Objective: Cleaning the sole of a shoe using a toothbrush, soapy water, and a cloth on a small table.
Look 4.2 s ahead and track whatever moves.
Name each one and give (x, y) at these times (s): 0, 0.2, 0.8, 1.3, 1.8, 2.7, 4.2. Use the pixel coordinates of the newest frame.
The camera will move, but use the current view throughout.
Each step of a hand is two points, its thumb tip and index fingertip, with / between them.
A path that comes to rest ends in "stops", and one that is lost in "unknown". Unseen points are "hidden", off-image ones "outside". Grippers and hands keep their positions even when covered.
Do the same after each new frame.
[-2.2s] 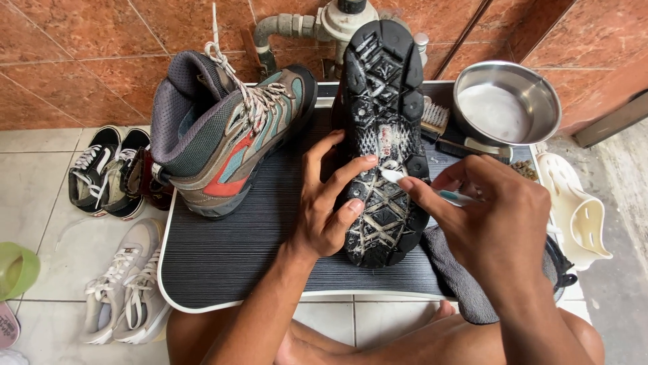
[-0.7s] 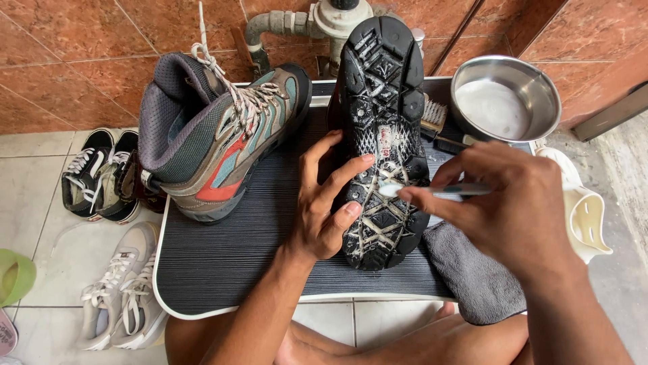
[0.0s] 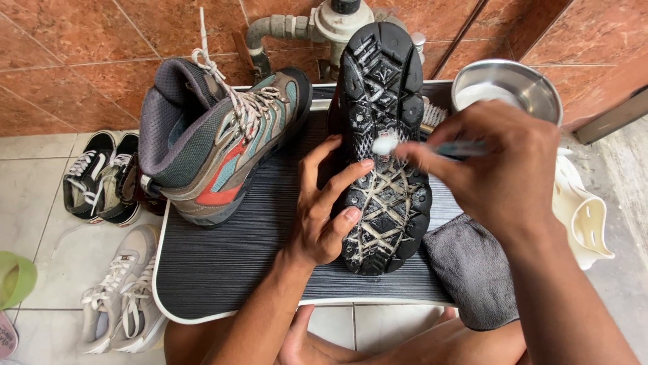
white and teal toothbrush: (453, 148) (450, 167) (444, 170) (462, 147) (448, 163) (465, 167) (436, 156)
right hand: (401, 148)/(433, 143) (405, 168)/(432, 164) (402, 169)/(431, 174) (421, 138)/(458, 139) (400, 165)/(428, 167) (428, 171)/(451, 168) (393, 157)/(442, 163)

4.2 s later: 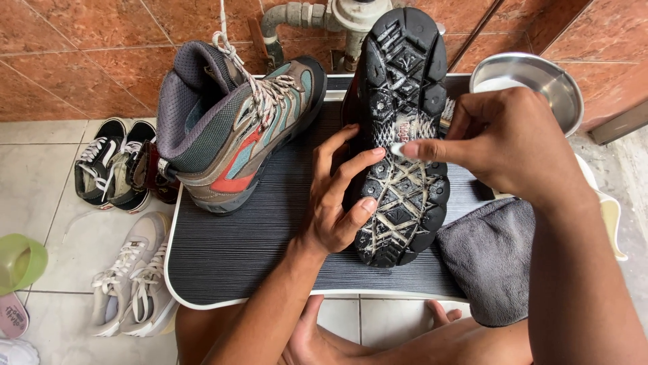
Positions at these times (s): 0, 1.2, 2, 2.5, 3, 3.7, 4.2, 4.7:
white and teal toothbrush: (456, 150) (464, 260) (481, 236) (472, 240) (509, 192) (495, 177) (497, 168) (504, 183)
right hand: (411, 151)/(462, 157) (415, 259)/(454, 270) (424, 255)/(466, 247) (420, 267)/(455, 253) (453, 208)/(497, 198) (438, 203)/(480, 188) (435, 195)/(478, 181) (450, 209)/(490, 194)

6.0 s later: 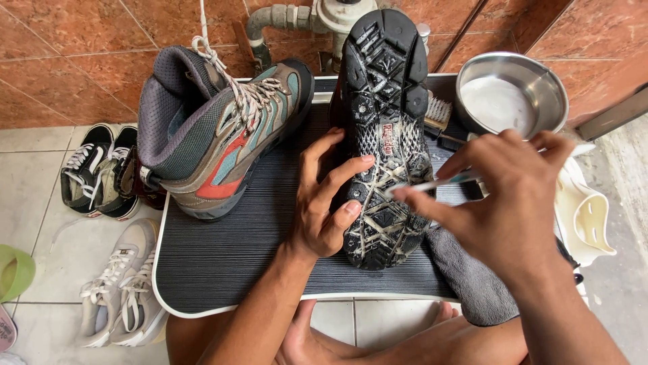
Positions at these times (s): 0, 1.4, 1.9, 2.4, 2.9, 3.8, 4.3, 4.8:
white and teal toothbrush: (464, 177) (420, 200) (430, 209) (441, 235) (447, 244) (466, 241) (444, 255) (470, 248)
left hand: (356, 206)/(372, 160) (347, 197)/(373, 159) stops
right hand: (391, 194)/(443, 185) (358, 245)/(391, 230) (360, 246)/(397, 239) (367, 259)/(404, 251) (373, 252)/(405, 255) (401, 251)/(433, 250) (376, 274)/(402, 270) (405, 256)/(434, 263)

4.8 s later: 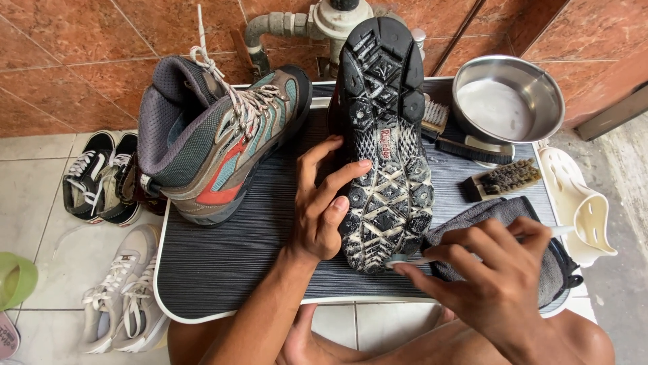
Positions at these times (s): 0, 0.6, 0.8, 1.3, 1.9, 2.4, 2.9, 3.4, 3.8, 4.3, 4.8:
white and teal toothbrush: (466, 248) (463, 247) (460, 244) (458, 233) (541, 137) (519, 120) (528, 156) (509, 167) (485, 160) (456, 143) (464, 123)
left hand: (344, 202)/(368, 164) (344, 202)/(368, 163) (346, 206)/(368, 165) (347, 209)/(365, 164) (345, 209)/(365, 162) (349, 208)/(367, 163) stops
right hand: (401, 258)/(430, 264) (404, 265)/(438, 263) (392, 269)/(421, 257) (406, 243)/(433, 231) (557, 150)/(537, 132) (528, 130)/(518, 114) (526, 177)/(532, 159) (512, 191)/(516, 177) (479, 183)/(499, 131) (422, 149)/(440, 152) (410, 140)/(448, 131)

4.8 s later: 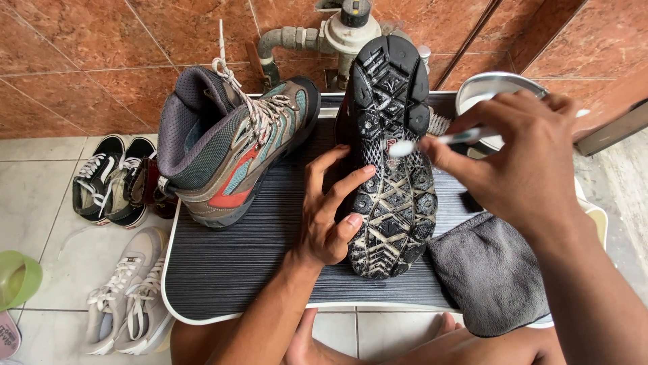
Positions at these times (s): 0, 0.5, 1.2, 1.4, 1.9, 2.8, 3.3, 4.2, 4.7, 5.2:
white and teal toothbrush: (471, 135) (472, 127) (472, 126) (473, 121) (473, 125) (466, 136) (465, 132) (456, 154) (448, 169) (450, 175)
right hand: (418, 150)/(455, 142) (416, 139)/(455, 131) (411, 140)/(454, 129) (416, 133)/(456, 125) (410, 140)/(455, 127) (402, 162)/(444, 143) (399, 152)/(442, 134) (405, 183)/(437, 165) (402, 197)/(435, 180) (393, 202)/(429, 185)

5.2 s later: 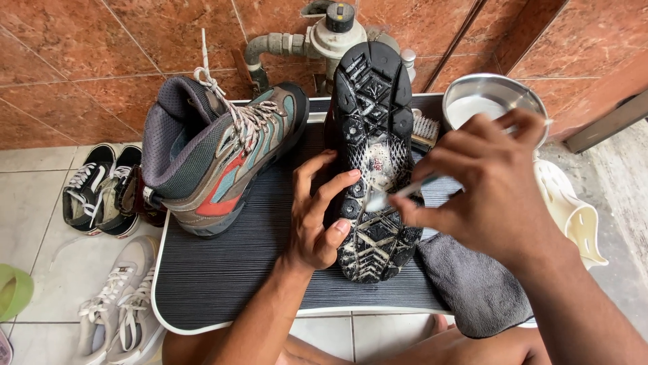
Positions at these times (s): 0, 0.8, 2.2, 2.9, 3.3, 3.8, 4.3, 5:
white and teal toothbrush: (435, 176) (459, 137) (463, 142) (449, 141) (440, 161) (452, 135) (448, 144) (445, 127)
right hand: (380, 205)/(416, 187) (392, 150)/(441, 139) (398, 144)/(440, 141) (393, 154)/(430, 143) (387, 171)/(422, 170) (396, 150)/(432, 134) (395, 160)/(426, 148) (380, 150)/(422, 127)

